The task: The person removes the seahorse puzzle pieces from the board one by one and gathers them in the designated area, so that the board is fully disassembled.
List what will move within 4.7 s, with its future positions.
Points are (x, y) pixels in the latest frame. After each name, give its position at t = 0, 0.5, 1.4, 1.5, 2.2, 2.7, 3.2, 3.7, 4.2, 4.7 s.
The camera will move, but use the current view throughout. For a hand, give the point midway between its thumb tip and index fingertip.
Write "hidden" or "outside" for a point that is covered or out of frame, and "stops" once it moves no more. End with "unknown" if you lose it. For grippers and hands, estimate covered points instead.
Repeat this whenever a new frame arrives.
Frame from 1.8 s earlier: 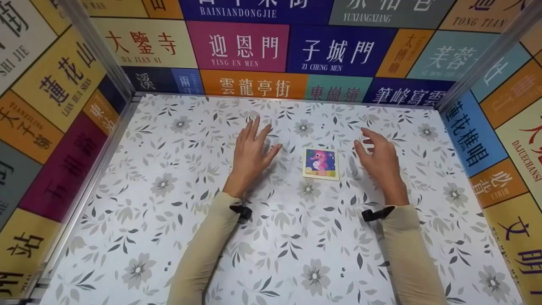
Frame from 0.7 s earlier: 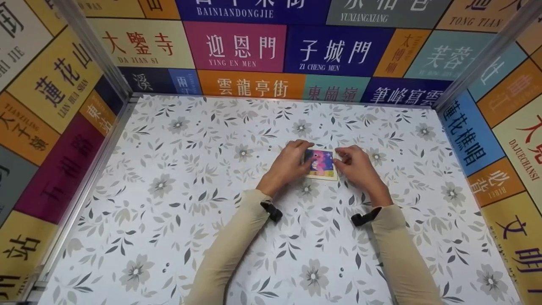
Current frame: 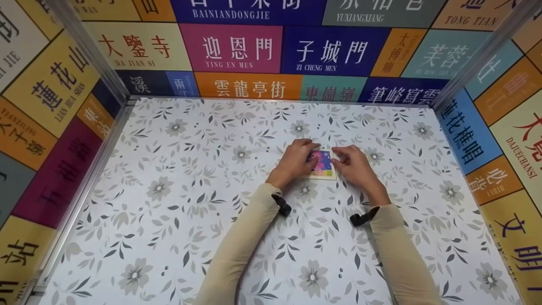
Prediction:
blue dotted corner puzzle piece: (326, 155) (326, 155) (326, 155) (326, 155) (327, 154) (326, 154) (325, 153) (319, 153) (304, 152) (291, 152)
left hand: (323, 148) (327, 151) (331, 152) (331, 152) (331, 151) (331, 150) (329, 149) (322, 148) (305, 146) (295, 148)

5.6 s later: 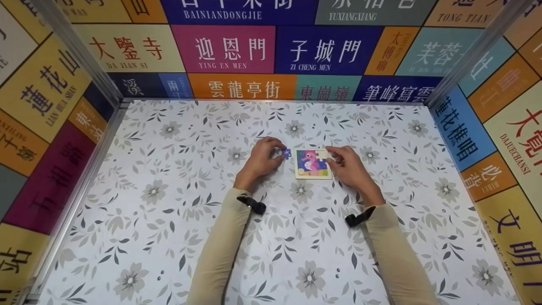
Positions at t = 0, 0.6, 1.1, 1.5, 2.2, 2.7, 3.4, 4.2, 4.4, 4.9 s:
left hand: (289, 149) (289, 148) (308, 151) (313, 151) (313, 151) (314, 151) (315, 150) (320, 155) stops

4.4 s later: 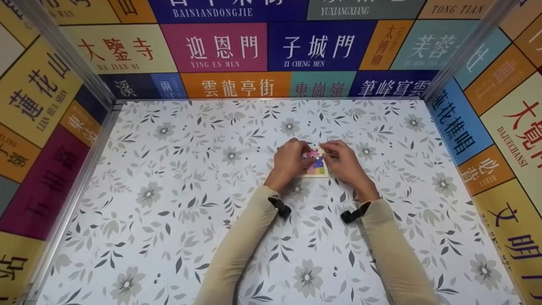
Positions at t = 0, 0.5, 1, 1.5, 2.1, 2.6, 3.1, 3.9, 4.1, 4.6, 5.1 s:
pink seahorse head puzzle piece: (313, 153) (313, 152) (311, 152) (311, 152) (313, 152) (314, 151) (306, 147) (272, 146) (268, 148) stops
left hand: (316, 152) (315, 149) (314, 147) (311, 150) (313, 150) (314, 147) (308, 141) (272, 140) (269, 143) stops

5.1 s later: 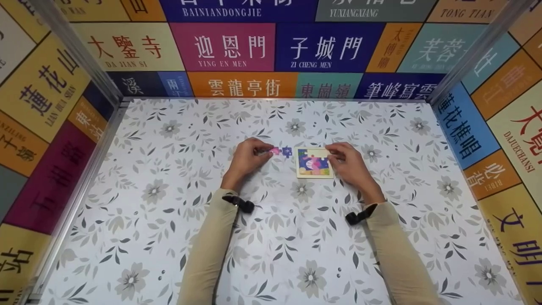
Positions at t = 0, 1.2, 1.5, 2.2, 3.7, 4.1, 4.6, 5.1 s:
teal corner puzzle piece: (302, 152) (302, 152) (302, 152) (303, 154) (301, 153) (300, 153) (292, 150) (268, 148)
left hand: (277, 147) (279, 145) (298, 148) (312, 153) (309, 150) (308, 149) (298, 145) (275, 144)

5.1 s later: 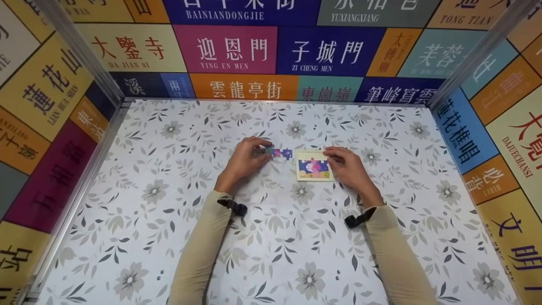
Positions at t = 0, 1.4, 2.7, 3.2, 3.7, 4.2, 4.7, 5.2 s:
left hand: (276, 146) (266, 148) (306, 157) (324, 160) stops

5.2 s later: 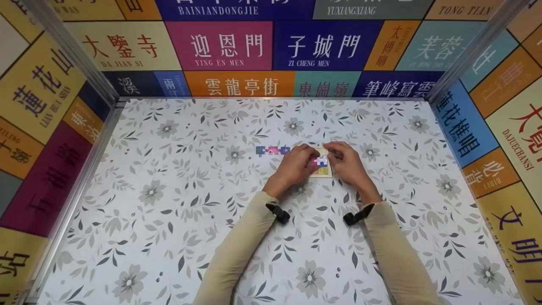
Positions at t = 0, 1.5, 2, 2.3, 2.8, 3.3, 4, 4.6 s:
dark blue edge puzzle piece: (322, 161) (322, 161) (322, 162) (322, 162) (322, 161) (317, 153) (286, 150) (284, 159)
left hand: (322, 157) (322, 154) (322, 153) (322, 153) (322, 153) (317, 146) (285, 144) (284, 153)

